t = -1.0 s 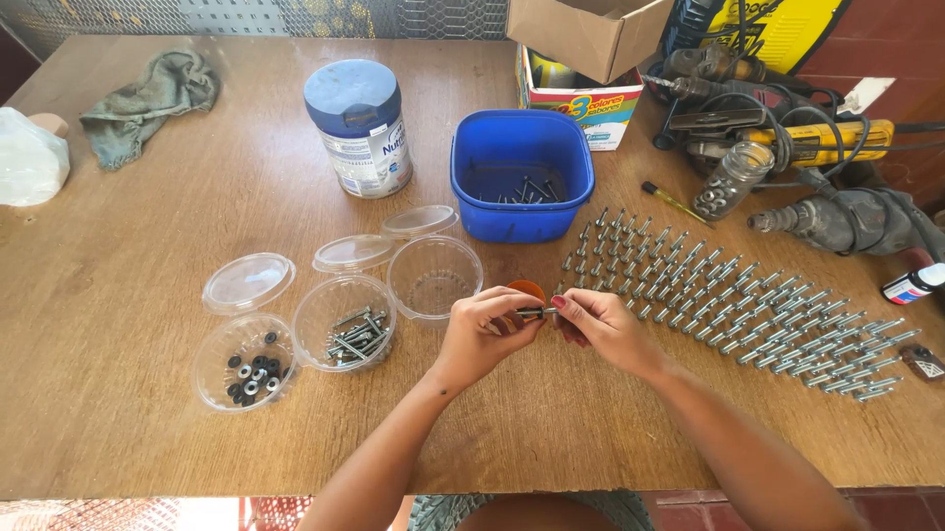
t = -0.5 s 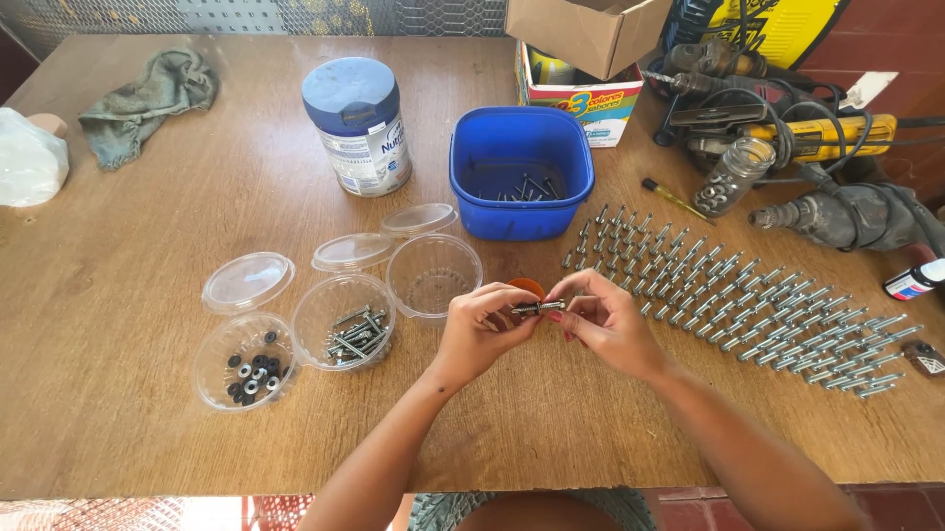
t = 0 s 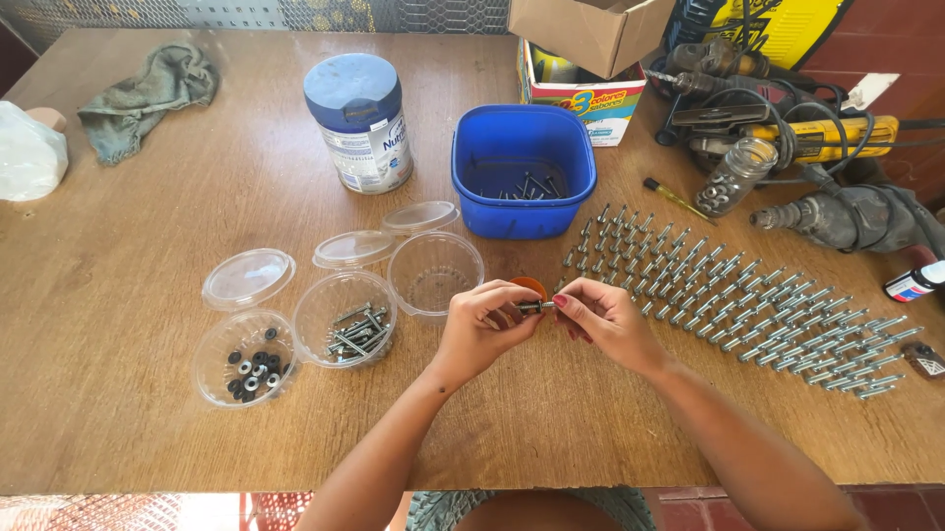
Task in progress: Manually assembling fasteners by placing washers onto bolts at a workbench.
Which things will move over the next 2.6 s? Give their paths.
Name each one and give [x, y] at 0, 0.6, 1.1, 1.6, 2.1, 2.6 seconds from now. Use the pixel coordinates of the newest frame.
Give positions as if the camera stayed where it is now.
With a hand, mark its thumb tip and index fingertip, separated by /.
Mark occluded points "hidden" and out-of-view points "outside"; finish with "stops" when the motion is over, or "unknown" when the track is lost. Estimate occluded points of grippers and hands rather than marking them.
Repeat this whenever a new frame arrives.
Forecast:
right hand: [559, 298]/[551, 311] [567, 288]/[564, 330] [556, 307]/[557, 293] [567, 287]/[564, 327] [554, 310]/[558, 293] [562, 293]/[562, 326]

